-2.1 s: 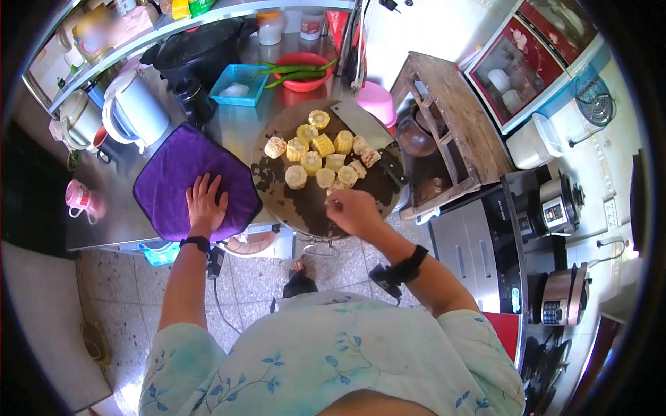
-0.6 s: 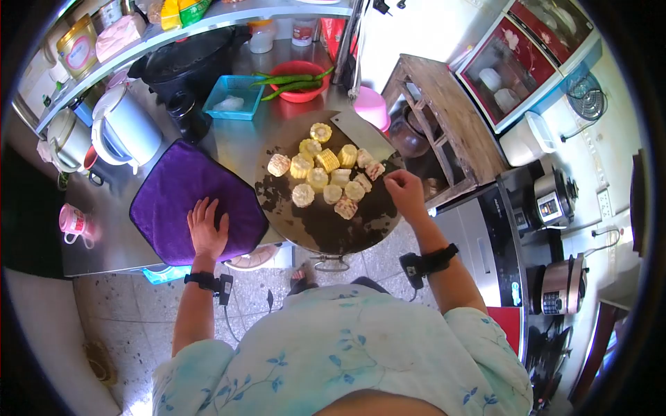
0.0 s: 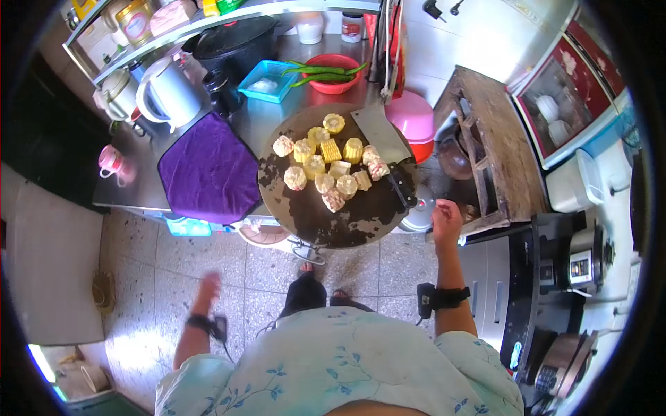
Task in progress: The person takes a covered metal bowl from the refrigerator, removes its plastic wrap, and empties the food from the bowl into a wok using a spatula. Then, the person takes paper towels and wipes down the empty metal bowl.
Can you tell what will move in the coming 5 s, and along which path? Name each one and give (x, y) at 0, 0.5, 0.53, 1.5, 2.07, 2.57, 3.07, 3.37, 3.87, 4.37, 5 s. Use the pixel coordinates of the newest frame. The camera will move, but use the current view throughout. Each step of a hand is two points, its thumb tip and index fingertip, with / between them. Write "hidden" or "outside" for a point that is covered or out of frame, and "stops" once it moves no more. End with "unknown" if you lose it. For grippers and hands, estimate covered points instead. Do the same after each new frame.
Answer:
left hand: (213, 273)/(220, 271) (279, 370)/(282, 368) (278, 373)/(282, 370) (257, 402)/(257, 395) (209, 232)/(204, 221) (179, 234)/(183, 229) (167, 236)/(168, 233) (220, 273)/(222, 270) (290, 377)/(291, 371) (315, 415)/(318, 411) outside
right hand: (434, 208)/(436, 200) (411, 257)/(411, 248) (409, 272)/(408, 264) (336, 343)/(330, 334) (305, 317)/(301, 306) (269, 327)/(273, 317) (284, 326)/(296, 319) (311, 379)/(318, 372) outside outside outside

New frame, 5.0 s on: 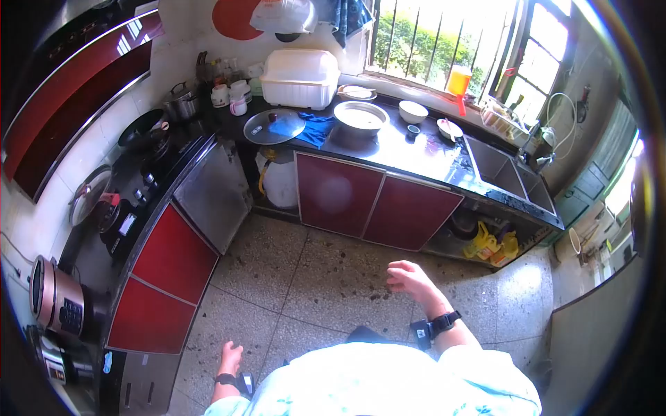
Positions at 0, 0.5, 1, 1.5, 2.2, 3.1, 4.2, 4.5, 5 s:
metal bowl: (361, 118) (361, 118) (361, 118) (357, 116) (281, 88) (148, 97) (147, 98) (145, 104) (145, 108)
long metal spatula: hidden hidden hidden hidden (128, 136) (135, 94) (110, 126) (130, 108) (130, 108)
left hand: (242, 344)/(228, 336) (240, 272)/(236, 272) (184, 140)/(183, 137) (138, 139)/(137, 142) (113, 143)/(111, 146) (132, 107)/(131, 109) (115, 152)/(113, 150) (132, 125)/(127, 121) (130, 127)/(127, 118)
right hand: (391, 267)/(389, 263) (388, 146)/(387, 158) (374, 140)/(369, 139) (363, 127)/(366, 125) (293, 98)/(291, 97) (159, 91)/(161, 89) (160, 94)/(157, 90) (156, 98)/(156, 94) (156, 101)/(158, 89)

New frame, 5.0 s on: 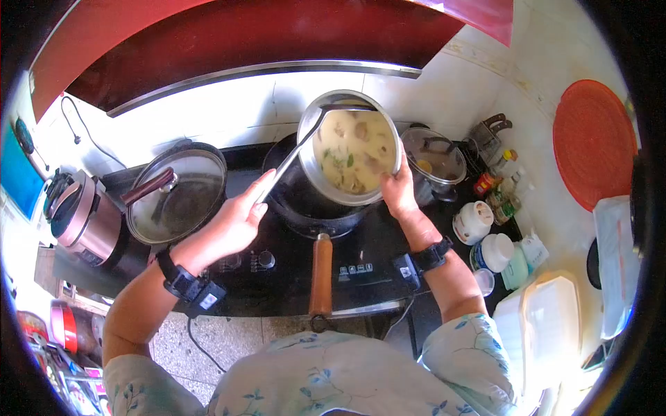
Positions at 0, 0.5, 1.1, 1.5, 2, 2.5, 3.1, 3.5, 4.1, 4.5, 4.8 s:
metal bowl: (350, 147) (332, 155) (332, 134) (332, 143) (327, 143) (329, 144) (328, 145) (332, 144) (324, 149) (328, 154) (329, 152)
long metal spatula: (299, 147) (283, 143) (262, 146) (260, 154) (245, 154) (246, 157) (252, 154) (242, 142) (254, 167) (240, 153) (236, 158)
left hand: (264, 204)/(274, 169) (243, 180)/(259, 149) (236, 198)/(242, 166) (237, 206)/(241, 176) (216, 199)/(224, 171) (216, 207)/(223, 180) (224, 198)/(234, 166) (203, 177)/(221, 148) (237, 214)/(240, 177) (196, 193)/(213, 163) (191, 199)/(209, 169)
right hand: (375, 163)/(399, 135) (356, 156)/(367, 124) (363, 118)/(360, 87) (356, 117)/(342, 97) (345, 116)/(332, 100) (347, 115)/(334, 99) (346, 118)/(332, 105) (352, 117)/(338, 102) (343, 122)/(330, 108) (348, 125)/(333, 112) (348, 122)/(332, 110)

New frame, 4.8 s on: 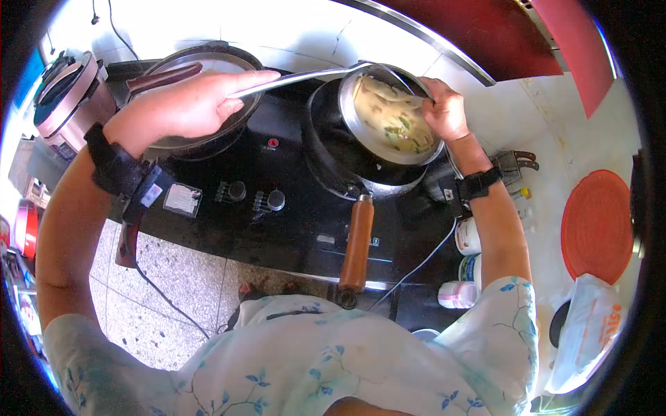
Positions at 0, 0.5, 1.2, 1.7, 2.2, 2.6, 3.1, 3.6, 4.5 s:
metal bowl: (390, 113) (388, 114) (387, 124) (385, 119) (389, 119) (392, 118) (394, 116) (394, 119) (390, 95)
long metal spatula: (315, 74) (326, 99) (313, 123) (311, 134) (303, 140) (312, 114) (326, 122) (332, 109) (332, 140)
left hand: (233, 100)/(273, 73) (269, 149)/(292, 108) (244, 185)/(269, 137) (246, 208)/(265, 159) (243, 219)/(257, 172) (257, 207)/(267, 155) (274, 204)/(284, 154) (272, 150)/(297, 112) (263, 189)/(288, 151)
right hand: (430, 96)/(420, 76) (428, 98)/(420, 78) (426, 104)/(414, 86) (425, 98)/(413, 77) (426, 95)/(414, 76) (433, 95)/(422, 72) (435, 94)/(425, 75) (427, 95)/(416, 82) (422, 80)/(408, 69)

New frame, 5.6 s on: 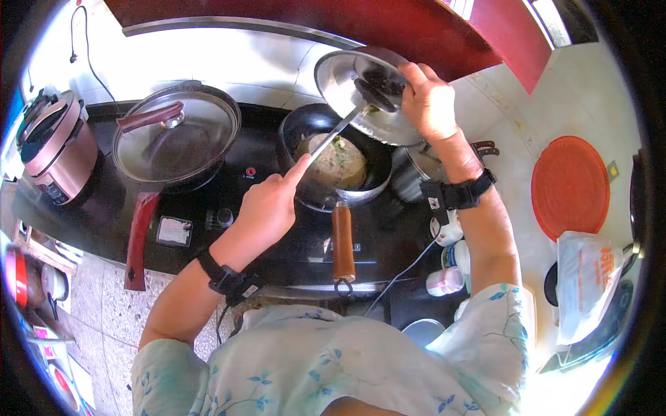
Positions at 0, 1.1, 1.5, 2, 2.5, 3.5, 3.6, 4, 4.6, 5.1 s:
metal bowl: (373, 96) (400, 121) (399, 112) (408, 134) (422, 130) (408, 122) (408, 122) (410, 114) (407, 120) (413, 110)
long metal spatula: (341, 126) (312, 134) (302, 159) (292, 157) (300, 133) (371, 130) (363, 123) (342, 153) (325, 122) (337, 154)
left hand: (288, 191)/(305, 153) (255, 205)/(271, 167) (252, 218)/(265, 185) (248, 209)/(261, 181) (253, 209)/(265, 174) (294, 187)/(325, 153) (289, 188)/(320, 150) (280, 207)/(303, 175) (267, 178)/(283, 148) (295, 210)/(300, 184)
right hand: (413, 80)/(401, 68) (443, 117)/(443, 103) (442, 112)/(444, 101) (449, 154)/(455, 147) (458, 152)/(463, 148) (444, 143)/(452, 131) (445, 142)/(453, 131) (444, 133)/(451, 120) (449, 132)/(453, 118) (451, 129)/(456, 118)

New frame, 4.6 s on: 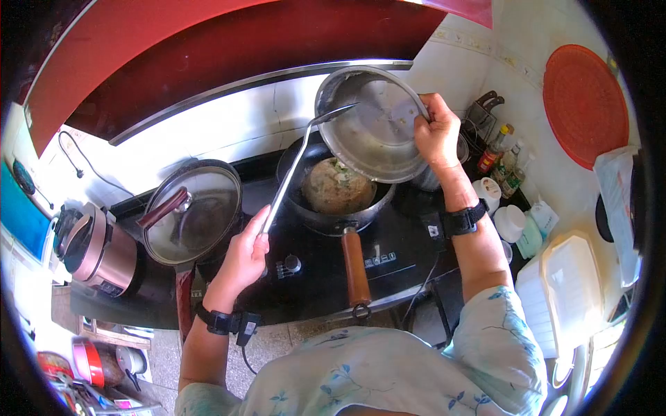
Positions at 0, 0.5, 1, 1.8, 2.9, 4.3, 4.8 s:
metal bowl: (374, 124) (374, 111) (389, 109) (417, 133) hidden hidden hidden
long metal spatula: (295, 164) (322, 187) (302, 184) (315, 191) hidden hidden hidden
left hand: (264, 234)/(268, 204) (300, 252)/(299, 226) (280, 248)/(283, 226) (305, 219)/(298, 196) unknown
right hand: (422, 116)/(418, 99) (423, 111)/(421, 97) (433, 116)/(435, 103) (454, 168)/(463, 157) unknown

